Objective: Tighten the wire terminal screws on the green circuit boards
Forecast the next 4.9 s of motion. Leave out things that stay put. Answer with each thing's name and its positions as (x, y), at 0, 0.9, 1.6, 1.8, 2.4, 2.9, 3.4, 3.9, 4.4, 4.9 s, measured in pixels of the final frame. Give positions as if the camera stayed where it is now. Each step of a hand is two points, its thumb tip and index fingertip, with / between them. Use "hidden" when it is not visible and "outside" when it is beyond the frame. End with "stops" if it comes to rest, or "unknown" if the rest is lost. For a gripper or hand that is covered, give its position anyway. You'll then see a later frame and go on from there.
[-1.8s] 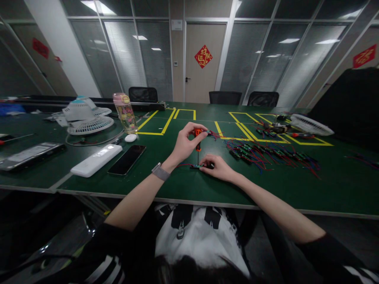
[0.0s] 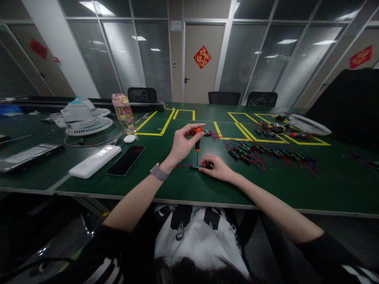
left hand: (205, 133)/(205, 126) (200, 129)/(207, 127) (200, 129)/(206, 128) (196, 129)/(206, 122) (198, 129)/(208, 125) (199, 129)/(206, 129) (205, 133)/(209, 126) (199, 131)/(209, 123) (199, 131)/(208, 125) (207, 136)/(208, 128)

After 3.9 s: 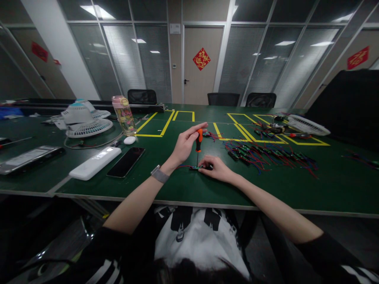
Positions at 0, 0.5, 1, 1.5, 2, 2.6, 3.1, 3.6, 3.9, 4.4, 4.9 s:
left hand: (199, 132)/(208, 124) (198, 132)/(207, 126) (206, 138)/(207, 129) (199, 131)/(204, 124) (195, 129)/(201, 122) (195, 130)/(205, 125) (202, 134)/(207, 129) (204, 135)/(205, 131) (196, 131)/(207, 125) (206, 136)/(208, 130) (204, 135)/(205, 128)

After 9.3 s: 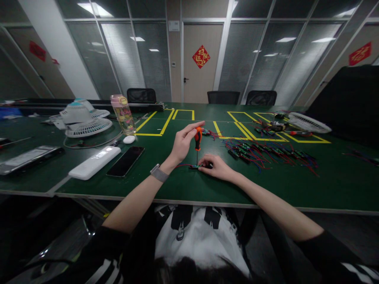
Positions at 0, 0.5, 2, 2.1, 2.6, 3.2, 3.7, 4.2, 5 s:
left hand: (196, 129)/(205, 123) (201, 130)/(204, 126) (197, 128)/(205, 122) (195, 128)/(204, 121) (199, 130)/(204, 124) (202, 132)/(206, 127) (205, 135)/(204, 128) (197, 130)/(204, 121) (200, 131)/(205, 124)

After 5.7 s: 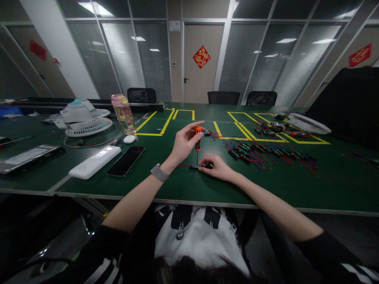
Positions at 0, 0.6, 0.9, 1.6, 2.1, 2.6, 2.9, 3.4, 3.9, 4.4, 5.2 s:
left hand: (203, 134)/(205, 122) (197, 131)/(205, 122) (205, 135)/(206, 126) (207, 136)/(207, 125) (206, 136)/(207, 127) (197, 130)/(204, 123) (203, 132)/(205, 127) (203, 133)/(205, 126) (199, 130)/(205, 122) (195, 129)/(203, 121) (199, 130)/(204, 121)

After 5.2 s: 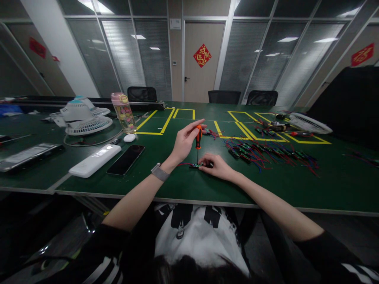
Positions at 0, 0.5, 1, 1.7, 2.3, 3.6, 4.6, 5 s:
left hand: (200, 129)/(205, 120) (196, 129)/(205, 120) (206, 134)/(208, 125) (205, 133)/(211, 126) (205, 132)/(208, 126) (203, 131)/(207, 126) (198, 130)/(207, 121) (207, 135)/(208, 128)

